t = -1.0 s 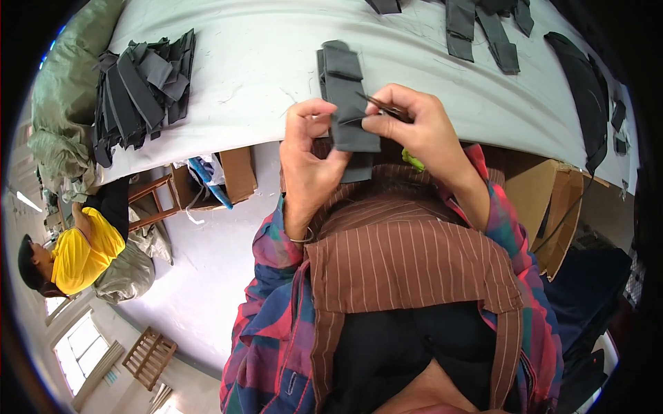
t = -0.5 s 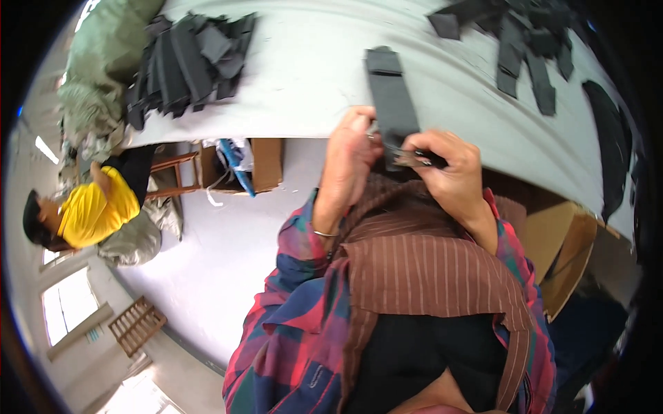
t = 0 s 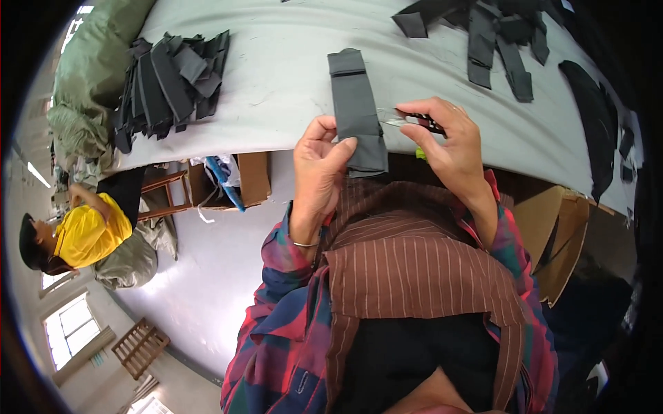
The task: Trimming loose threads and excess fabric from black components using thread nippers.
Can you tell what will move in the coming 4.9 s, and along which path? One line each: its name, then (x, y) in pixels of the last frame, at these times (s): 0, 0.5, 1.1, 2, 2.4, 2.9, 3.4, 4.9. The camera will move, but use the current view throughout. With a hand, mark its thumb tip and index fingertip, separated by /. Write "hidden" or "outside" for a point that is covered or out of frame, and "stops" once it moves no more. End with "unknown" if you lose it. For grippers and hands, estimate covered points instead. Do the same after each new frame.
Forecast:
black sewn fabric strip: (357, 112) (368, 118) (375, 116) (332, 122) (300, 117) (386, 104) stops
black thread nippers with green ribbon: (416, 120) (427, 122) (396, 129) (436, 104) (378, 132) (409, 97) (420, 104) hidden
left hand: (356, 140)/(347, 120) (360, 147)/(359, 128) (371, 152)/(367, 135) (317, 158)/(319, 131) (299, 151)/(289, 123) (376, 136)/(374, 111) (382, 112)/(376, 78) (392, 124)/(383, 98)
right hand: (403, 128)/(405, 111) (413, 125)/(418, 115) (389, 135)/(395, 126) (423, 106)/(426, 94) (371, 148)/(363, 143) (392, 111)/(398, 103) (399, 117)/(402, 112) (419, 139)/(421, 137)

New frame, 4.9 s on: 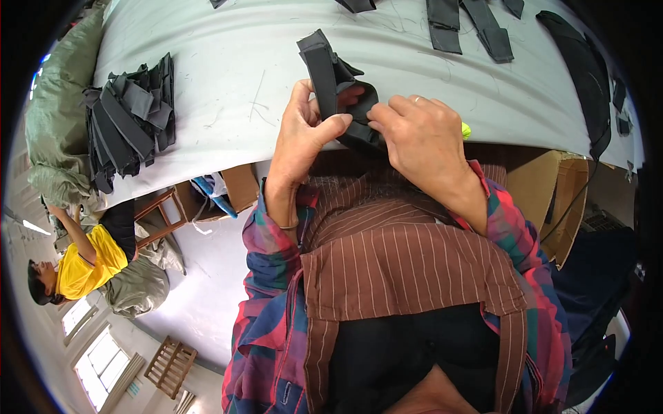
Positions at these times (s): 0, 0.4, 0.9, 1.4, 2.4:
black sewn fabric strip: (342, 93) (340, 94) (339, 95) (311, 114) hidden
black thread nippers with green ribbon: hidden hidden hidden (412, 80) (367, 53)
left hand: (349, 115)/(335, 87) (347, 115)/(337, 87) (345, 118)/(334, 89) (311, 126)/(306, 95) (136, 106)/(113, 103)
right hand: (384, 125)/(386, 122) (377, 122)/(377, 118) (372, 114)/(374, 110) (406, 82)/(400, 71) (380, 71)/(374, 40)

